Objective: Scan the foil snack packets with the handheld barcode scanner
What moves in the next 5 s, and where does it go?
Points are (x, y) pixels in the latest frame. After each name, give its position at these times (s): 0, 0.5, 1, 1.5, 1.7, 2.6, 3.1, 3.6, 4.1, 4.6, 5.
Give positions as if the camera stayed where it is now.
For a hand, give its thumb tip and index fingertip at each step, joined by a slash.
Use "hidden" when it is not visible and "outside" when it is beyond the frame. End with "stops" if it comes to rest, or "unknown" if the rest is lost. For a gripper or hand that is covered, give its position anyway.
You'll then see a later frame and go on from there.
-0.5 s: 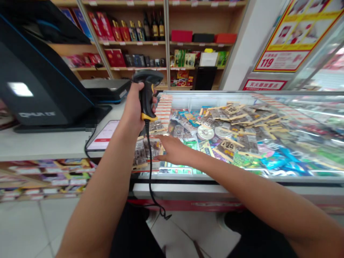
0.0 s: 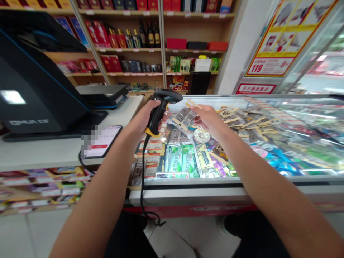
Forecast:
black and yellow barcode scanner: (160, 109) (172, 120) (171, 119) (171, 119) (170, 117) (170, 116) (152, 101) (136, 94) (149, 100) (177, 122) (177, 122)
gold-edged foil snack packet: (184, 120) (202, 109) (201, 108) (204, 107) (205, 107) (205, 107) (184, 125) hidden hidden hidden hidden
gold-edged foil snack packet: hidden hidden hidden hidden hidden hidden hidden hidden (174, 114) (205, 108) (207, 111)
left hand: (160, 102)/(166, 112) (174, 116)/(174, 129) (174, 116)/(172, 130) (173, 115)/(171, 129) (172, 114)/(171, 129) (171, 113)/(171, 127) (149, 90)/(161, 100) (129, 83)/(143, 95) (146, 91)/(156, 103) (180, 116)/(178, 135) (181, 117)/(181, 133)
right hand: (189, 109)/(189, 111) (203, 100)/(205, 105) (200, 100)/(203, 105) (205, 99)/(204, 102) (205, 98)/(205, 102) (205, 98)/(204, 101) (185, 134)/(182, 126) unknown

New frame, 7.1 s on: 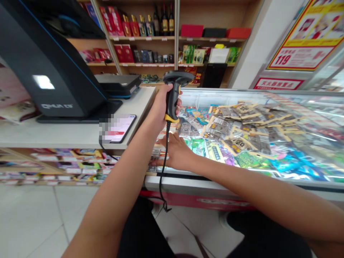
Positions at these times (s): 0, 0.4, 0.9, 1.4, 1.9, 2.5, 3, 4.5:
black and yellow barcode scanner: (174, 92) (176, 94) (190, 107) (194, 109) (194, 106) (211, 105) (231, 104) (233, 109)
gold-edged foil snack packet: (159, 154) (185, 128) (213, 108) (215, 113) (214, 112) hidden hidden hidden
gold-edged foil snack packet: hidden hidden hidden hidden hidden hidden (200, 119) (175, 118)
gold-edged foil snack packet: hidden hidden hidden hidden hidden hidden (217, 126) (204, 128)
left hand: (171, 77)/(183, 92) (175, 80)/(183, 94) (192, 101)/(194, 113) (196, 105)/(196, 117) (191, 104)/(196, 115) (210, 112)/(206, 114) (203, 123)/(197, 114) (207, 131)/(201, 127)
right hand: (152, 166)/(156, 144) (185, 121)/(190, 115) (217, 99)/(220, 94) (219, 99)/(224, 93) (218, 106)/(220, 97) (205, 96)/(203, 103) (226, 114)/(230, 115) (230, 120)/(231, 118)

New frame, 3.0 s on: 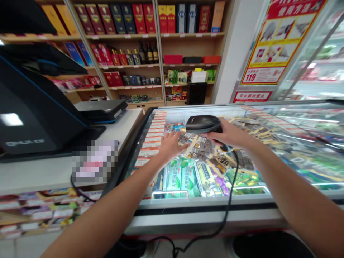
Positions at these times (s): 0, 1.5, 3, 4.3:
black and yellow barcode scanner: (207, 127) (211, 130) (211, 135) (202, 136)
gold-edged foil snack packet: (184, 140) (159, 142) hidden hidden
gold-edged foil snack packet: (198, 149) (187, 151) (170, 140) (160, 141)
left hand: (188, 143)/(182, 134) (191, 152)/(186, 148) (162, 137)/(159, 136) (189, 148)/(188, 148)
right hand: (203, 137)/(208, 137) (210, 141)/(211, 138) (209, 147)/(214, 145) (203, 148)/(199, 141)

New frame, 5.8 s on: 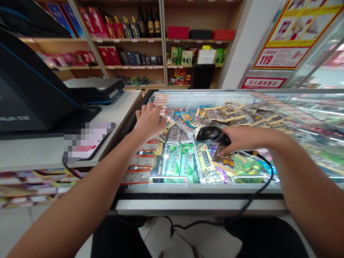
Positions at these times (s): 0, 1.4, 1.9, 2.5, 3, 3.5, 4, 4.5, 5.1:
black and yellow barcode scanner: (213, 136) (207, 132) (222, 125) (221, 115) (213, 116) (201, 127) (205, 119) (209, 134) (212, 125)
gold-edged foil snack packet: (224, 157) (179, 130) (178, 129) (159, 112) hidden hidden hidden hidden hidden
gold-edged foil snack packet: hidden hidden hidden hidden hidden hidden (190, 135) (183, 136) (181, 139)
left hand: (164, 119)/(162, 114) (179, 141)/(186, 121) (175, 138)/(180, 123) (164, 116)/(154, 108) (170, 131)/(162, 112) (159, 133)/(159, 112) (179, 137)/(172, 120) (183, 147)/(181, 132) (173, 149)/(176, 135)
right hand: (220, 156)/(214, 146) (209, 146)/(208, 141) (223, 137)/(231, 135) (218, 127)/(225, 128) (209, 126)/(211, 124) (201, 139)/(198, 131) (200, 130)/(199, 128) (216, 151)/(221, 146) (212, 141)/(219, 139)

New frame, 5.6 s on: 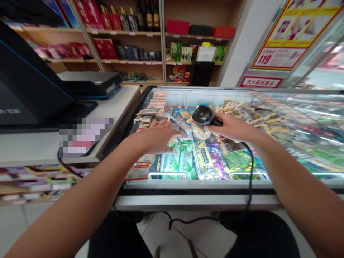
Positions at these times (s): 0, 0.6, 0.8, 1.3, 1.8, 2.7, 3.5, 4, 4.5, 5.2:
black and yellow barcode scanner: (206, 117) (199, 124) (206, 120) (216, 120) (217, 118) (212, 116) (213, 120) (203, 130) (209, 117) (219, 111)
gold-edged foil snack packet: (169, 140) (163, 138) (161, 138) (156, 137) (156, 137) hidden hidden hidden hidden hidden
gold-edged foil snack packet: hidden (197, 140) (194, 137) (174, 119) (173, 122) (159, 145) stops
gold-edged foil snack packet: hidden hidden hidden hidden hidden (203, 129) (172, 122) (154, 132) hidden hidden
gold-edged foil snack packet: hidden hidden hidden (205, 139) (205, 139) (205, 139) (205, 139) (205, 142) (206, 135) (177, 117)
left hand: (168, 149)/(178, 137) (192, 141)/(183, 135) (187, 138)/(181, 133) (171, 120)/(172, 117) (166, 123)/(165, 119) (188, 124)/(184, 124) (161, 114)/(162, 113) (156, 115)/(157, 115) (195, 132)/(194, 124) (169, 106)/(166, 109)
right hand: (203, 130)/(203, 124) (199, 137)/(199, 131) (204, 132)/(205, 129) (217, 139)/(226, 138) (216, 134)/(221, 134) (206, 125)/(206, 126) (209, 137)/(217, 141) (208, 151)/(198, 134) (202, 129)/(202, 127) (213, 125)/(224, 131)

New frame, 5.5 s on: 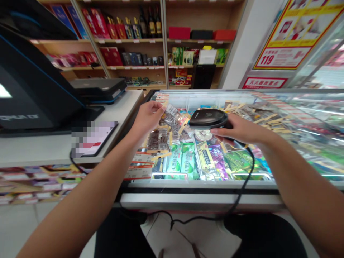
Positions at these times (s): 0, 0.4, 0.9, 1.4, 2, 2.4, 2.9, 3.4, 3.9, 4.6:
black and yellow barcode scanner: (212, 120) (214, 115) (218, 110) (210, 118) (209, 113) (212, 118) (212, 129) (218, 118) (220, 119) (221, 118)
gold-edged foil snack packet: hidden hidden hidden hidden (202, 134) (199, 132) (188, 134) (196, 135) (186, 134) (172, 131)
left hand: (166, 108)/(163, 110) (167, 110)/(164, 111) (188, 143)/(190, 135) (175, 137)/(175, 138) (189, 141)/(186, 130) (190, 149)/(190, 140) (180, 141)/(185, 135) (189, 143)/(196, 134) (186, 142)/(185, 136) (206, 164)/(208, 142)
right hand: (209, 136)/(221, 139) (209, 129)/(219, 133) (209, 118)/(215, 123) (208, 130)/(208, 126) (202, 126)/(200, 122) (209, 128)/(208, 126) (218, 142)/(222, 141) (218, 131)/(223, 131) (216, 127)/(220, 128) (213, 122)/(215, 124)

